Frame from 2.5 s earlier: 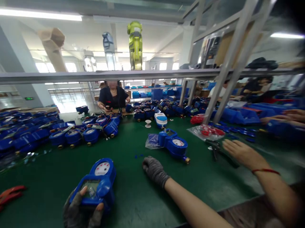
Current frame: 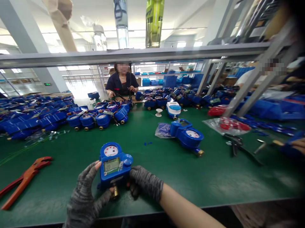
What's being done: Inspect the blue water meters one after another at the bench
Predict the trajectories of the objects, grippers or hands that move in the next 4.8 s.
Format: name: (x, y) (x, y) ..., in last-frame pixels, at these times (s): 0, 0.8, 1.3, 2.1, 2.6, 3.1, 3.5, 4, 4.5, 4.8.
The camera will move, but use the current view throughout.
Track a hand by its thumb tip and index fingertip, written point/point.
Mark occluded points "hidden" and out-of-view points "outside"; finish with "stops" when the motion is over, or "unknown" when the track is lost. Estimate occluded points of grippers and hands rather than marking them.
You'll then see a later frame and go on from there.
blue water meter: (113, 165) (70, 144) (68, 143) (62, 138) stops
blue water meter: (187, 135) (187, 135) (187, 135) (134, 171) (129, 169) (130, 168) (131, 168) stops
left hand: (111, 184)/(100, 164) (79, 150)/(60, 144) unknown

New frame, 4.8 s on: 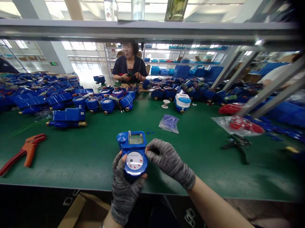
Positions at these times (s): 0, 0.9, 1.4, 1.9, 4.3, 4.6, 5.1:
right hand: (149, 151)/(148, 152) (145, 159)/(142, 153) (149, 158)/(145, 151) (143, 150)/(138, 146) (131, 152)/(131, 151) (125, 151)/(125, 153) (123, 152)/(123, 154)

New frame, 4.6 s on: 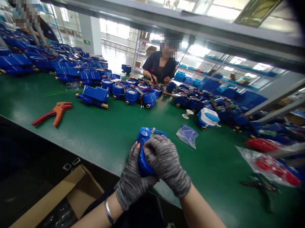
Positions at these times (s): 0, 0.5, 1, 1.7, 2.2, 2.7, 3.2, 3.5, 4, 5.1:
blue water meter: (149, 151) (148, 151) (148, 151) (148, 151) (148, 150) (149, 150) (149, 150) (148, 150) (150, 152) (152, 144)
left hand: (157, 176)/(138, 146) (158, 179)/(137, 147) (159, 182)/(138, 148) (158, 179)/(139, 146) (157, 178)/(138, 148) (157, 176)/(139, 148) (158, 177)/(139, 147) (158, 177)/(139, 146) (156, 176)/(138, 147) unknown
right hand: (146, 146)/(145, 148) (144, 146)/(144, 148) (144, 145)/(143, 147) (146, 147)/(145, 148) (146, 154)/(142, 150) (147, 152)/(143, 150) (146, 147)/(144, 145) (146, 147)/(144, 146) (144, 148)/(143, 147) (141, 162)/(145, 153)

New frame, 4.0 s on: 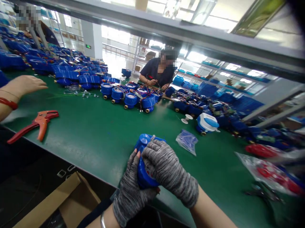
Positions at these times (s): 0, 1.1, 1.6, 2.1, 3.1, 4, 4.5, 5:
blue water meter: (149, 160) (151, 152) (148, 153) (148, 154) (148, 156) (148, 156) (142, 156) (150, 155)
right hand: (143, 156)/(141, 156) (140, 172)/(144, 162) unknown

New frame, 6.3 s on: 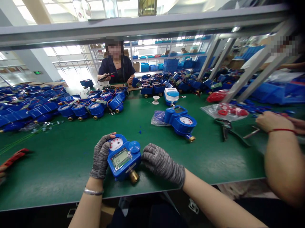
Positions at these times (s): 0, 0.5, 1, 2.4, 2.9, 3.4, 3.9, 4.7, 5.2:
blue water meter: (122, 156) (122, 157) (122, 155) (118, 161) (93, 152) (31, 144) (30, 147) stops
blue water meter: (180, 121) (180, 121) (180, 121) (180, 121) (180, 121) (166, 134) (145, 153) (129, 155) (129, 156)
left hand: (111, 142)/(114, 138) (111, 142)/(114, 139) (112, 142)/(114, 139) (111, 174)/(105, 146) (91, 164)/(75, 153) (42, 148)/(14, 149) (121, 170)/(107, 152) (128, 175)/(123, 166) (129, 175)/(124, 166)
right hand: (143, 162)/(141, 161) (140, 155)/(142, 160) (139, 159)/(142, 163) (166, 132)/(166, 128) unknown

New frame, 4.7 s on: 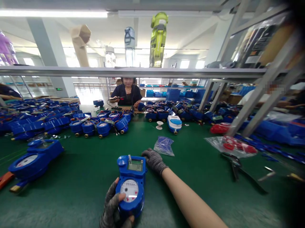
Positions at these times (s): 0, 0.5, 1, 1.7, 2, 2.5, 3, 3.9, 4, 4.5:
left hand: (127, 209)/(123, 196) (128, 209)/(124, 195) (132, 211)/(129, 196) (132, 212)/(128, 196) (133, 210)/(129, 196) stops
right hand: (145, 156)/(142, 155) (151, 158)/(151, 158) (152, 159)/(152, 159) (147, 179)/(145, 181) (146, 184)/(140, 179) (148, 192)/(145, 187) (148, 178)/(140, 176) (147, 157)/(144, 154) (145, 158)/(143, 156) (147, 157)/(147, 159)

